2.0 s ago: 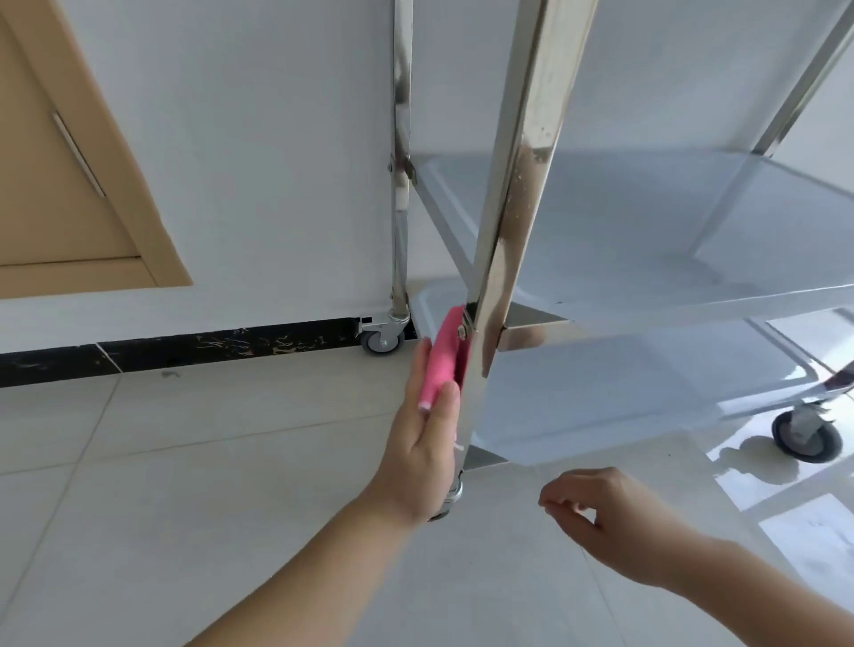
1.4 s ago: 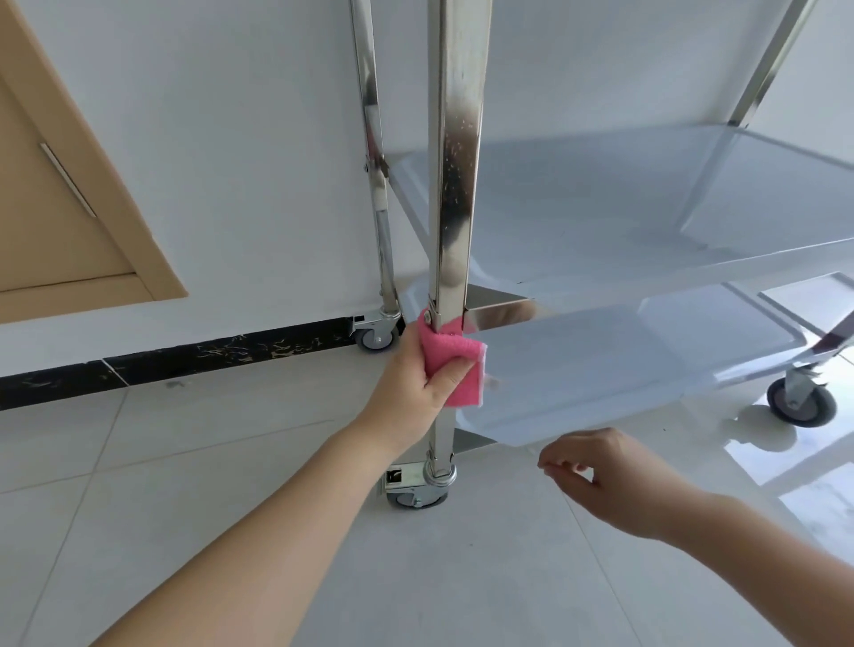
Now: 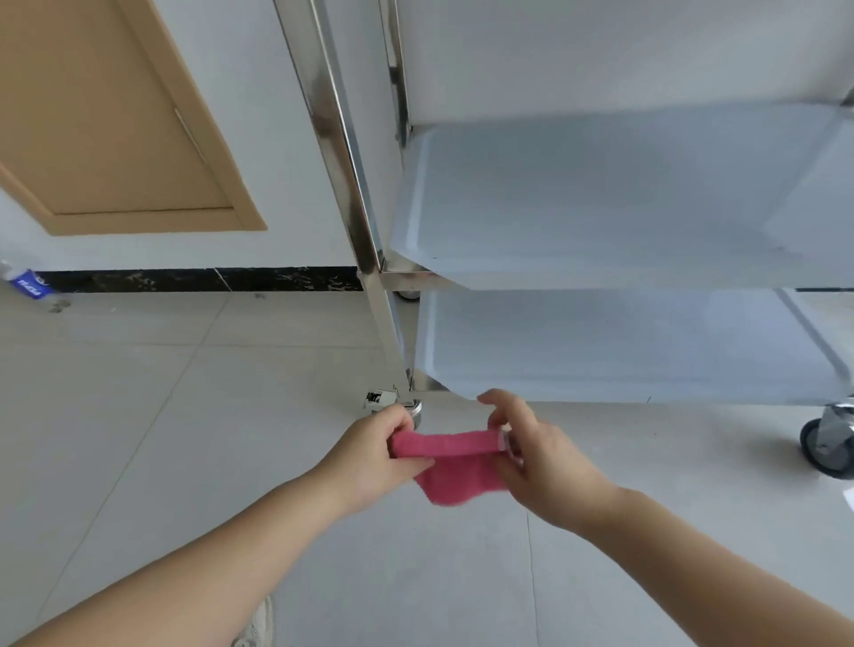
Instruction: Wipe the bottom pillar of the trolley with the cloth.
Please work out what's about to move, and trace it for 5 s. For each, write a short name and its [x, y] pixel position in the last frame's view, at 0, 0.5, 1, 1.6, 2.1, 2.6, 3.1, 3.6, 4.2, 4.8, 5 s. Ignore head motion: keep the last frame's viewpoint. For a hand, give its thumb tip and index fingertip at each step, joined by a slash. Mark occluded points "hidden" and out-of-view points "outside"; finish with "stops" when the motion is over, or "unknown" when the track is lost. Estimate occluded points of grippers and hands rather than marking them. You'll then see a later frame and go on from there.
pink cloth: [456, 464] [423, 433] [418, 399] [461, 397] [565, 396] [651, 396] [742, 397] outside outside outside outside
left hand: [431, 462]/[404, 446] [407, 437]/[385, 428] [396, 442]/[386, 426] [440, 488]/[446, 483] [498, 462]/[503, 460] [571, 450]/[579, 452] [636, 437]/[645, 437] [767, 422]/[776, 420] outside [831, 366]/[839, 367] [813, 384]/[821, 385]
right hand: [497, 449]/[478, 413] [463, 415]/[428, 416] [436, 412]/[440, 392] [480, 407]/[485, 382] [586, 408]/[594, 383] [676, 409]/[686, 386] [779, 414]/[783, 392] outside outside outside outside

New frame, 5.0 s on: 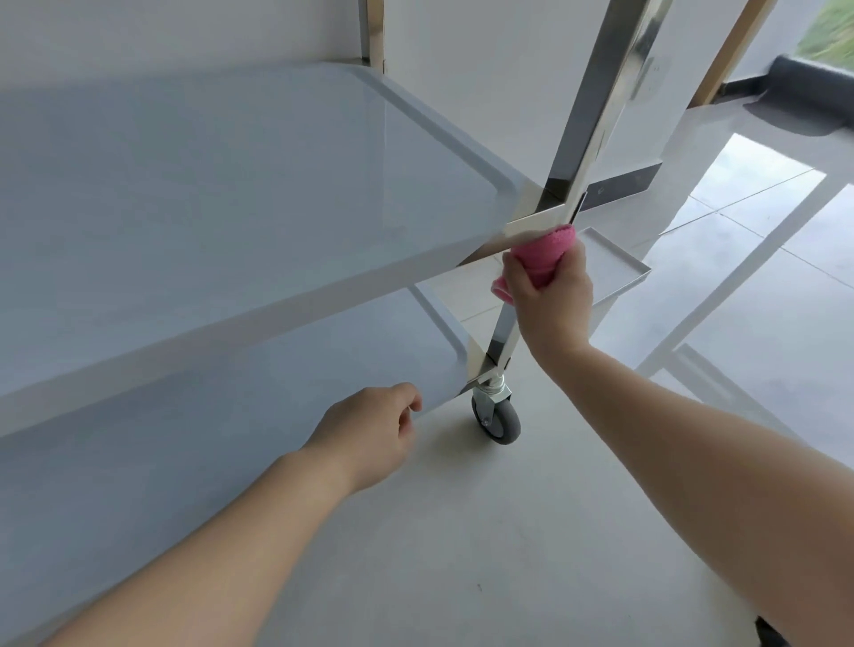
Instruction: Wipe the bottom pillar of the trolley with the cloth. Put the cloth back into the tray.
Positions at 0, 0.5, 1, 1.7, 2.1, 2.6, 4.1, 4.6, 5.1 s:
pink cloth: [538, 257] [504, 347] [539, 284] [434, 229] [406, 240] [428, 277] [578, 187] hidden hidden
left hand: [406, 411]/[419, 404] [441, 392]/[451, 387] [469, 389]/[476, 386] [454, 378]/[446, 365] [488, 422]/[482, 416] [498, 404]/[492, 395] [647, 225]/[640, 219] unknown
right hand: [510, 257]/[536, 255] [486, 352]/[499, 332] [544, 289]/[535, 277] [452, 240]/[431, 240] [409, 241]/[395, 241] [426, 278]/[418, 285] [589, 183]/[569, 164] unknown

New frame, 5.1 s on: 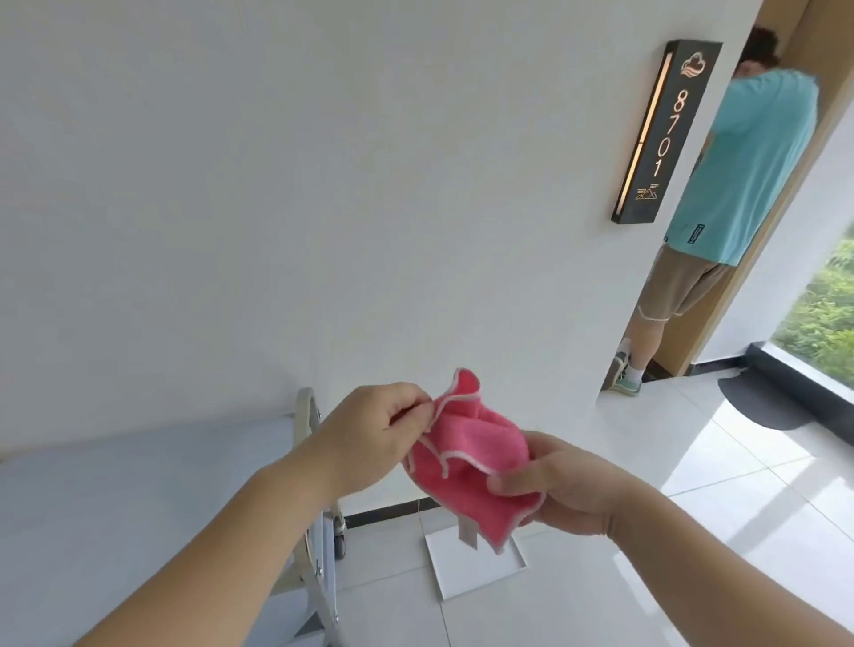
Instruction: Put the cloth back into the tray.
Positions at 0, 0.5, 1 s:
pink cloth: [471, 460] [558, 411] [582, 330]
left hand: [431, 405]/[435, 431] [526, 395]/[524, 395] [541, 310]/[539, 320]
right hand: [486, 484]/[458, 462] [572, 385]/[553, 384] [611, 282]/[608, 290]

